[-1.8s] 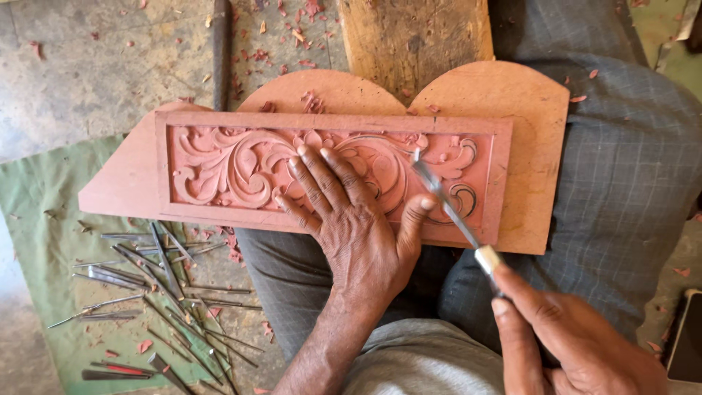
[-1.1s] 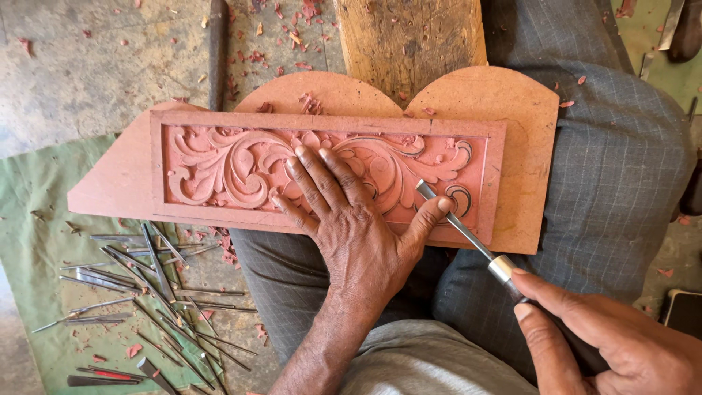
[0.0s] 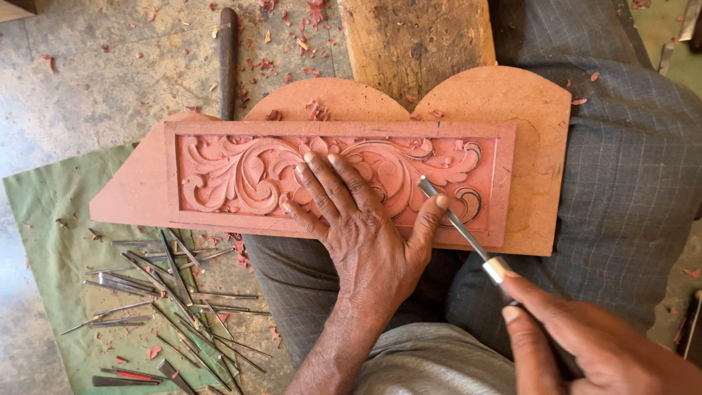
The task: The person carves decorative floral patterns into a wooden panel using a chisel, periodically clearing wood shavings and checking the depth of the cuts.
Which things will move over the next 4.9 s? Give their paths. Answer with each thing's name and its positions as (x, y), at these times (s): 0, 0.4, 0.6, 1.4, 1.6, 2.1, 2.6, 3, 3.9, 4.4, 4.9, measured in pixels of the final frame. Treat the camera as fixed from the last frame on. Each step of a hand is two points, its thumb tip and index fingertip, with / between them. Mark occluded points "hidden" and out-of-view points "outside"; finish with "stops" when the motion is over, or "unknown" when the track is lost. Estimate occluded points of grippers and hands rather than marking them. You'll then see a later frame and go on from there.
carved pink wooden panel: (340, 172) (340, 171) (337, 172) (334, 172) (333, 174) (334, 174) (339, 171) (341, 170) (331, 169) (325, 173) (324, 170)
chisel with dark wooden handle: (496, 268) (493, 270) (492, 267) (484, 267) (472, 263) (476, 267) (479, 265) (477, 259) (541, 232) (552, 269) (561, 253)
left hand: (445, 202)/(329, 151) (442, 199)/(329, 151) (441, 199)/(331, 151) (434, 194)/(329, 151) (430, 193)/(328, 150) (429, 193)/(329, 152) (430, 194)/(331, 151) (427, 191)/(330, 152) (459, 225)/(322, 156) (464, 219)/(309, 165) (461, 215)/(310, 164)
right hand: (509, 315)/(511, 268) (506, 311)/(511, 268) (513, 301)/(521, 265) (505, 307)/(511, 272) (493, 305)/(500, 270) (493, 300)/(498, 265) (497, 303)/(503, 267) (498, 302)/(501, 264) (558, 279)/(566, 240) (605, 302)/(594, 269) (605, 282)/(581, 256)

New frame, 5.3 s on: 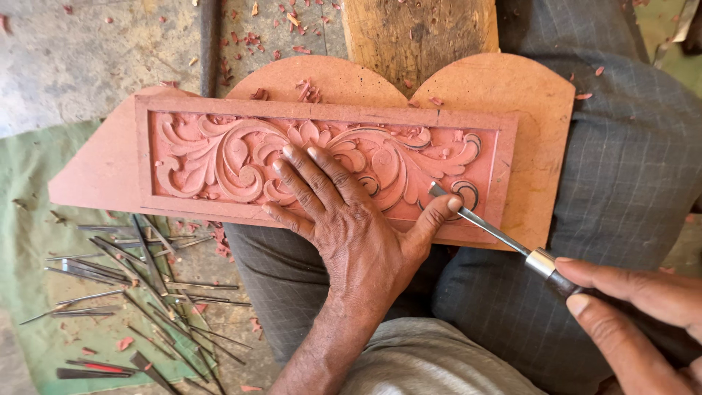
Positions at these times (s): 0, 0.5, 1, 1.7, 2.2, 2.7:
chisel with dark wooden handle: (541, 262) (513, 260) (522, 264) (507, 263) (489, 256) (547, 257)
left hand: (456, 205)/(306, 151) (447, 197)/(308, 151) (451, 202)/(311, 148) (446, 197)/(313, 149) (435, 186)/(314, 146) (464, 220)/(314, 146)
right hand: (575, 296)/(564, 263) (541, 298)/(545, 265) (549, 298)/(553, 264) (531, 297)/(538, 262) (506, 308)/(509, 260) (582, 292)/(589, 257)

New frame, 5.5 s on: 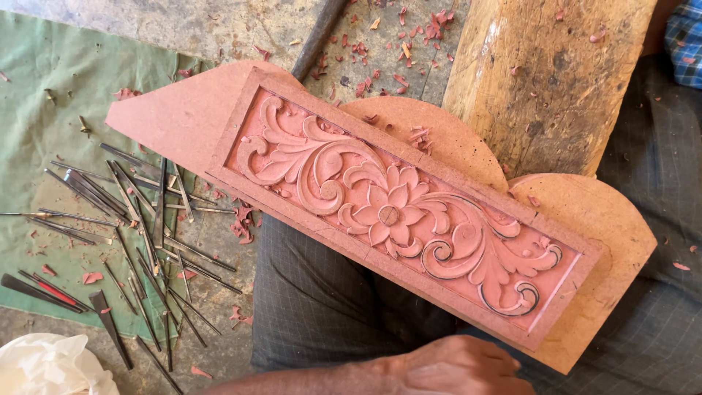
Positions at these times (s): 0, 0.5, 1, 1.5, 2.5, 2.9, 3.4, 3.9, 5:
carved pink wooden panel: (395, 205) (395, 205) (383, 207) (384, 207) (386, 207) (386, 205) (386, 205) (386, 205) (411, 222)
chisel with dark wooden handle: hidden hidden hidden hidden hidden hidden hidden (654, 233) outside
left hand: outside/(521, 385) (500, 374)/(486, 358) (553, 353)/(545, 252) outside/(547, 267) outside/(547, 327) outside/(534, 362) outside/(452, 392) (277, 204)/(258, 175) (199, 241)/(154, 220)

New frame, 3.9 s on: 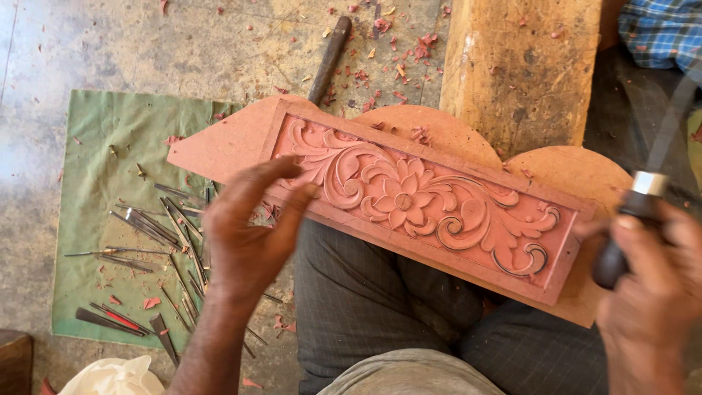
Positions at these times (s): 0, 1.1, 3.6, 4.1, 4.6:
carved pink wooden panel: (407, 194) (430, 208) (555, 237) (432, 251) (432, 251)
chisel with dark wooden handle: (648, 184) outside hidden hidden hidden
left hand: (317, 193)/(301, 169) (241, 247)/(199, 235) (390, 360)/(363, 391) (252, 233)/(245, 236) (199, 290)/(200, 287)
right hand: (630, 225)/(632, 213) (695, 223)/(687, 208) (595, 228)/(615, 225) unknown

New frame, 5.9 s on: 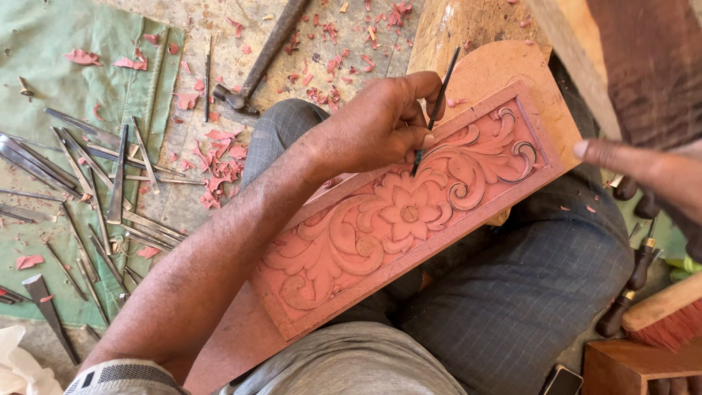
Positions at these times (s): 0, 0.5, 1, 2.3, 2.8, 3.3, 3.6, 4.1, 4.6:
carved pink wooden panel: (404, 206) (404, 206) (404, 206) (404, 206) (404, 206) (404, 206) (404, 206) (374, 214) (374, 217)
thin black metal chisel: (437, 110) (441, 113) (437, 113) (438, 112) (437, 115) (337, 186) (122, 350) (105, 255) (70, 248)
two-tone wooden mallet: (631, 66) (594, 66) (576, 79) (590, 69) (572, 73) (574, 105) (575, 136) (554, 189) (552, 215)
left hand: (428, 136)/(437, 113) (426, 142)/(429, 123) (422, 140)/(423, 124) (416, 141)/(421, 128) (414, 143)/(419, 136) (354, 164)/(345, 150) (138, 349)/(133, 341) (118, 242)/(100, 237) (48, 250)/(70, 245)
right hand: (575, 154)/(578, 160) (570, 140)/(589, 76) (576, 132)/(570, 93) (559, 139)/(562, 79) (550, 141)/(587, 42) (551, 158)/(569, 99) (558, 170)/(568, 135) (534, 226)/(546, 194) (535, 255)/(549, 225)

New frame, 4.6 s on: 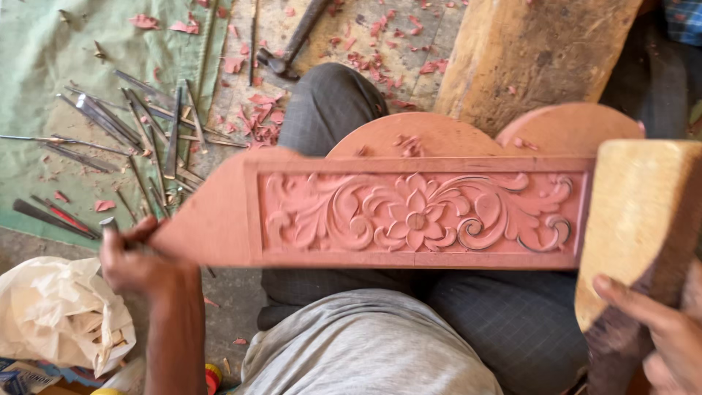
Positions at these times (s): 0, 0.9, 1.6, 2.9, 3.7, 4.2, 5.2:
thin black metal chisel: (123, 236) (367, 99) (400, 95) (411, 104) (411, 107) (414, 111) (406, 112)
two-tone wooden mallet: (638, 236) (635, 139) (604, 24) (568, 41) (567, 47) (564, 51) (548, 42)
left hand: (105, 239)/(122, 234) (386, 125)/(373, 109) (406, 121)/(402, 104) (410, 129)/(412, 113) (408, 133)/(410, 118) (408, 137)/(413, 121) (415, 143)/(412, 129)
right hand: (600, 281)/(631, 244) (594, 250)/(608, 177) (548, 109)/(618, 26) (560, 110)/outside (545, 109)/(577, 57) (556, 109)/(570, 32) (545, 99)/(595, 6)

